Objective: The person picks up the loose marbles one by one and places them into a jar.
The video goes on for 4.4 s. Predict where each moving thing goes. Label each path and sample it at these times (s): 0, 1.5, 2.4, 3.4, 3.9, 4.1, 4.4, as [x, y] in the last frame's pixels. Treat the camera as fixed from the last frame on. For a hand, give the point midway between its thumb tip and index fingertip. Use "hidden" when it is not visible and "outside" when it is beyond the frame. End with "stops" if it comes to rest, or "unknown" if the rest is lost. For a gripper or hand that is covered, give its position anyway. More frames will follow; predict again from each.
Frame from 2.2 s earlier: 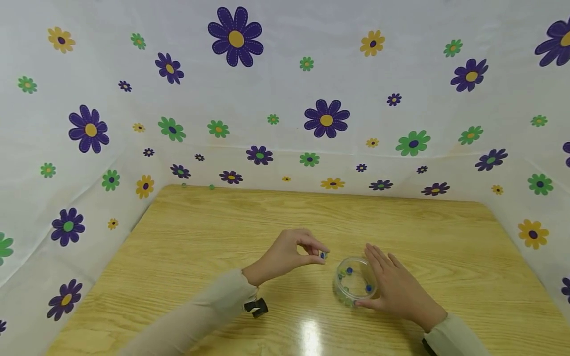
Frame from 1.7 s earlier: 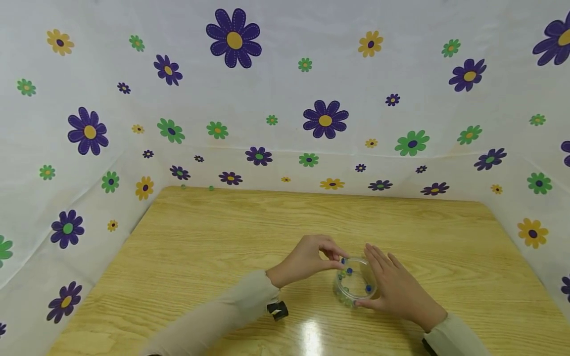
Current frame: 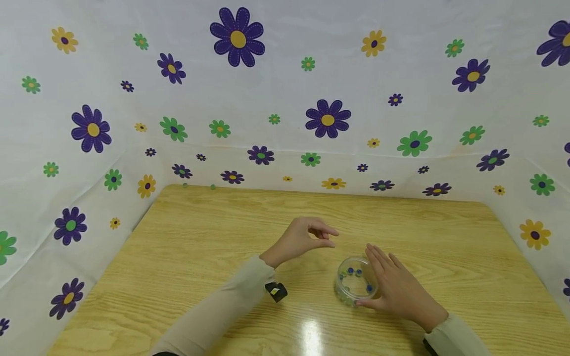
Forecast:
green glass marble: [213, 187] [213, 187] hidden [217, 188] [218, 190] [219, 190] [228, 192]
left hand: [324, 235] [211, 177] [210, 184] [214, 190] [215, 191] [218, 193] [224, 194]

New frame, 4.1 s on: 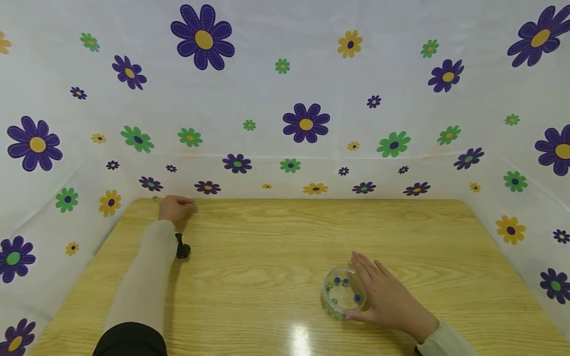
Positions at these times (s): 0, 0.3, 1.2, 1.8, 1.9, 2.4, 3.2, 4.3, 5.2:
green glass marble: [193, 203] [202, 205] [238, 223] [280, 263] [289, 272] [324, 293] [343, 273] [357, 293] [357, 293]
left hand: [193, 203] [200, 205] [234, 221] [273, 259] [282, 267] [313, 288] [331, 268] [276, 227] [191, 190]

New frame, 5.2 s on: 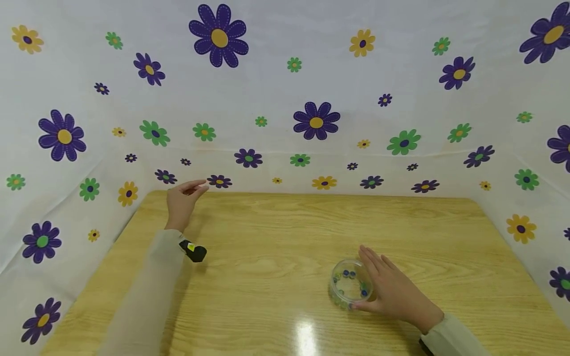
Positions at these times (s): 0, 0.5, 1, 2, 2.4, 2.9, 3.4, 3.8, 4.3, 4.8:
green glass marble: hidden hidden hidden hidden [179, 192] [189, 187] [224, 190] [267, 204] [317, 230] [348, 253]
left hand: [203, 183] [176, 184] [169, 186] unknown

